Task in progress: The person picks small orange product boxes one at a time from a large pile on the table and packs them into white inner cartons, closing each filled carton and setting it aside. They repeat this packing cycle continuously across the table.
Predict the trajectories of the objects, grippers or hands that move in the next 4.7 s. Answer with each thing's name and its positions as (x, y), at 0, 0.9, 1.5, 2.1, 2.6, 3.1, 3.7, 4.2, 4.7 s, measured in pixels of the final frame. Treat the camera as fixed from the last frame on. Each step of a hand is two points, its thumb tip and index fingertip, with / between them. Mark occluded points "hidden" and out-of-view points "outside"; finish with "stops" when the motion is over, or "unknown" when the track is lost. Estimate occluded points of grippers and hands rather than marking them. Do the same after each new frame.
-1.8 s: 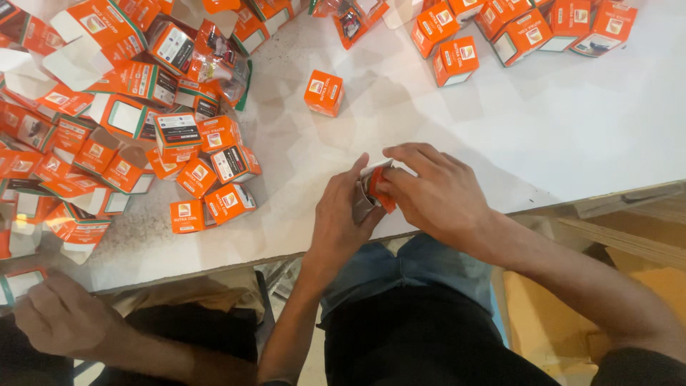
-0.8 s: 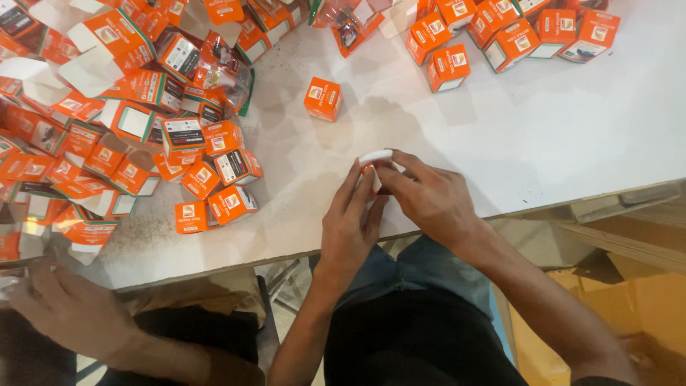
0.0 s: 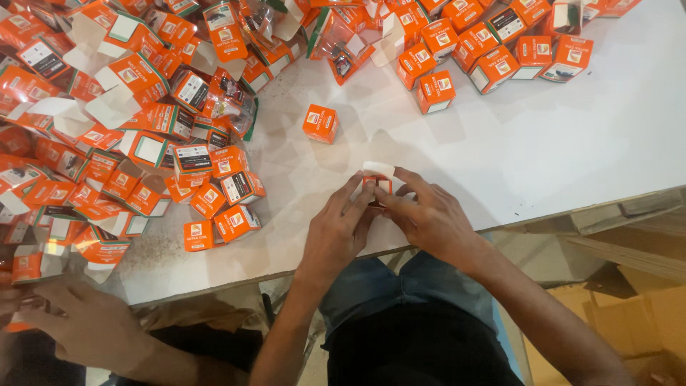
small orange product box: (377, 187) (380, 193) (381, 197) (418, 115) (442, 85) stops
small orange product box: (320, 123) (320, 123) (320, 123) (437, 85) (438, 38) stops
small orange product box: hidden hidden hidden hidden hidden (287, 100) (389, 188) (405, 198) (416, 198)
orange and clear plastic packet: (342, 48) (342, 48) (342, 48) (342, 48) (331, 33) (432, 186) (469, 202) (437, 199) (412, 204)
left hand: (370, 215)/(372, 182) (379, 206)/(375, 195) (377, 224)/(382, 212) (406, 163)/(389, 91) (197, 76)/(166, 56) (273, 92)/(276, 86) (411, 206)/(384, 154) (418, 218)/(404, 168) (422, 219)/(417, 176)
right hand: (389, 215)/(377, 191) (390, 205)/(382, 188) (399, 229)/(388, 209) (424, 170)/(437, 126) (316, 80)/(311, 32) (417, 174)/(417, 184) (469, 168)/(451, 175) (427, 210)/(438, 174) (424, 205)/(420, 189)

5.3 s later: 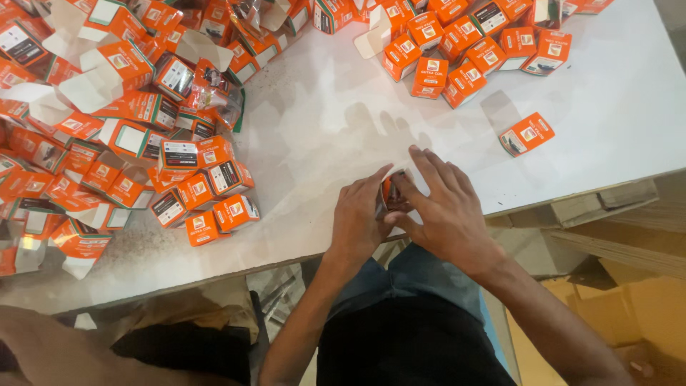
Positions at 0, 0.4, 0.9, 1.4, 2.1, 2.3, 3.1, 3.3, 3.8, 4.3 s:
small orange product box: (394, 193) (389, 191) (387, 183) (387, 195) (383, 192) (382, 195) (383, 195) (422, 148) (439, 104) (439, 104)
orange and clear plastic packet: (215, 95) (215, 95) (215, 95) (215, 95) (215, 95) (215, 95) (215, 95) (215, 95) (315, 122) (386, 182)
left hand: (400, 216)/(390, 168) (390, 207)/(378, 175) (380, 218)/(382, 167) (382, 210)/(371, 205) (368, 220)/(379, 198) (377, 218)/(381, 201) (381, 216)/(381, 207) (304, 171)/(287, 135) (314, 147)/(307, 144) (196, 51)/(194, 26)
right hand: (391, 219)/(401, 178) (388, 225)/(399, 169) (398, 207)/(389, 178) (397, 206)/(408, 202) (389, 206)/(388, 191) (389, 210)/(387, 198) (393, 224)/(389, 211) (425, 171)/(423, 150) (323, 182)/(319, 132) (375, 177)/(386, 183)

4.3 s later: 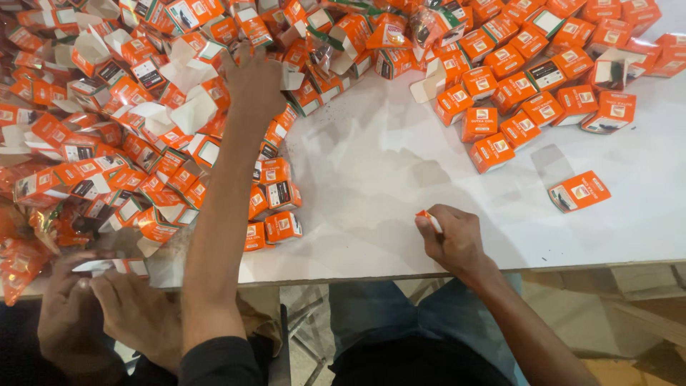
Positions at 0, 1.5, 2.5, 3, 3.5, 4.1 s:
orange and clear plastic packet: (429, 221) (423, 244) (414, 248) (412, 243) hidden hidden
small orange product box: (257, 62) (418, 229) (420, 244) (411, 244) (409, 235) (415, 238)
left hand: (276, 87)/(278, 66) (432, 257)/(416, 192) (426, 263)/(424, 209) (422, 264)/(397, 218) (413, 257)/(393, 226) (411, 262)/(414, 236)
right hand: (419, 214)/(429, 222) (433, 264)/(425, 225) (422, 260)/(413, 231) (426, 237)/(419, 229) (413, 257)/(414, 237) (424, 265)/(420, 238)

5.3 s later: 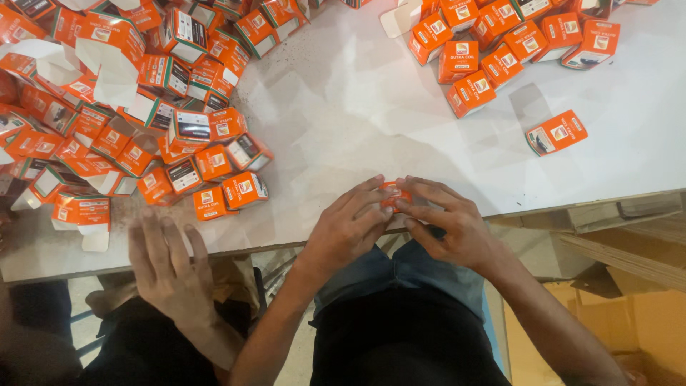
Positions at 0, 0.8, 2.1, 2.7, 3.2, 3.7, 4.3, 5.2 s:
small orange product box: (393, 196) (448, 112) hidden hidden hidden hidden hidden hidden
small orange product box: hidden hidden (316, 99) (316, 99) (316, 99) (316, 99) (316, 99) (268, 175)
small orange product box: hidden hidden (336, 56) (336, 56) (336, 56) (336, 56) (336, 56) (334, 30)
small orange product box: (555, 133) (555, 133) (561, 111) (579, 73) (579, 73) (579, 73) (609, 27) hidden
orange box with black label: hidden (265, 141) (523, 129) (553, 83) (553, 83) (553, 83) (575, 48) (575, 21)
small orange product box: hidden hidden (441, 149) (458, 117) (478, 141) (506, 123) (536, 63) (538, 56)
small orange product box: hidden hidden (463, 128) (474, 95) (472, 115) (493, 95) hidden hidden
orange box with black label: hidden hidden (443, 107) (452, 79) (445, 83) (452, 73) (476, 23) (491, 15)
left hand: (388, 220)/(387, 213) (266, 178)/(149, 155) (445, 181)/(444, 89) (465, 154)/(443, 55) (485, 174)/(474, 82) (514, 156)/(494, 65) (549, 95)/outside (293, 191)/(278, 175)
right hand: (408, 221)/(395, 203) (330, 193)/(324, 139) (480, 155)/(563, 84) outside unknown

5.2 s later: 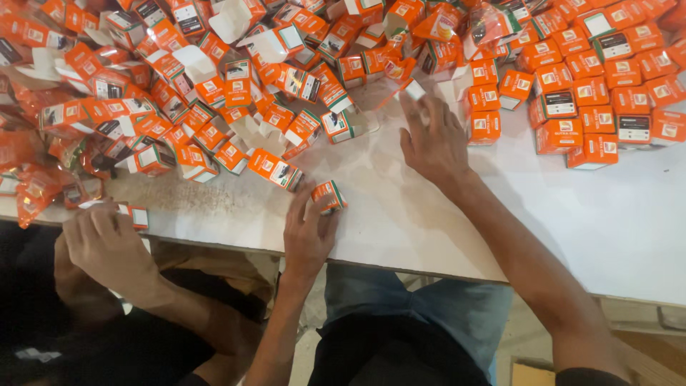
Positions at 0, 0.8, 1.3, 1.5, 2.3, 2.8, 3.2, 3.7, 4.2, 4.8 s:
small orange product box: (413, 92) (565, 173) (363, 210) (369, 212) (428, 229) (430, 221) (435, 217) (427, 220) (425, 218) (424, 224)
orange and clear plastic packet: hidden (401, 92) (401, 92) (396, 86) (434, 226) (430, 219) (430, 218) (428, 224) hidden hidden
left hand: (339, 214)/(331, 197) (552, 193)/(565, 167) (383, 223)/(366, 189) (384, 220)/(369, 189) (427, 253)/(425, 196) (430, 245)/(426, 197) (433, 243)/(417, 202) (420, 239)/(414, 207) (424, 232)/(420, 222) (417, 246)/(421, 228)
right hand: (403, 133)/(402, 93) (574, 194)/(580, 167) (401, 160)/(401, 126) (398, 128)/(389, 92) (431, 252)/(442, 226) (432, 227)/(438, 214) (429, 233)/(433, 215) (437, 244)/(435, 214) (434, 247)/(430, 223) (426, 245)/(436, 244)

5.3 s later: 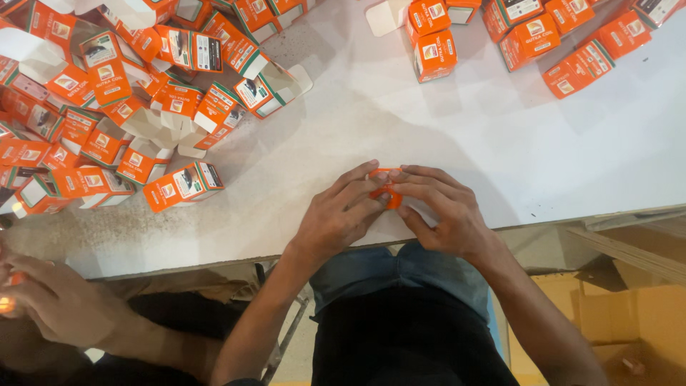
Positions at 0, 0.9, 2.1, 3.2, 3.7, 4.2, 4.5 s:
small orange product box: (386, 188) (387, 180) (436, 88) stops
small orange product box: hidden hidden (335, 150) (388, 199) (402, 194) (397, 198) (390, 195)
orange and clear plastic packet: hidden hidden outside (387, 210) (401, 195) (398, 201) (391, 200)
left hand: (382, 207)/(380, 203) (382, 203)/(385, 197) (351, 164)/(331, 175) (397, 214)/(379, 162) (401, 216)/(380, 163) (402, 218)/(382, 166) (394, 214)/(380, 167)
right hand: (400, 207)/(396, 186) (400, 205)/(394, 192) outside (398, 230)/(391, 186) (406, 185)/(416, 169) (416, 219)/(391, 181) (400, 211)/(390, 172)

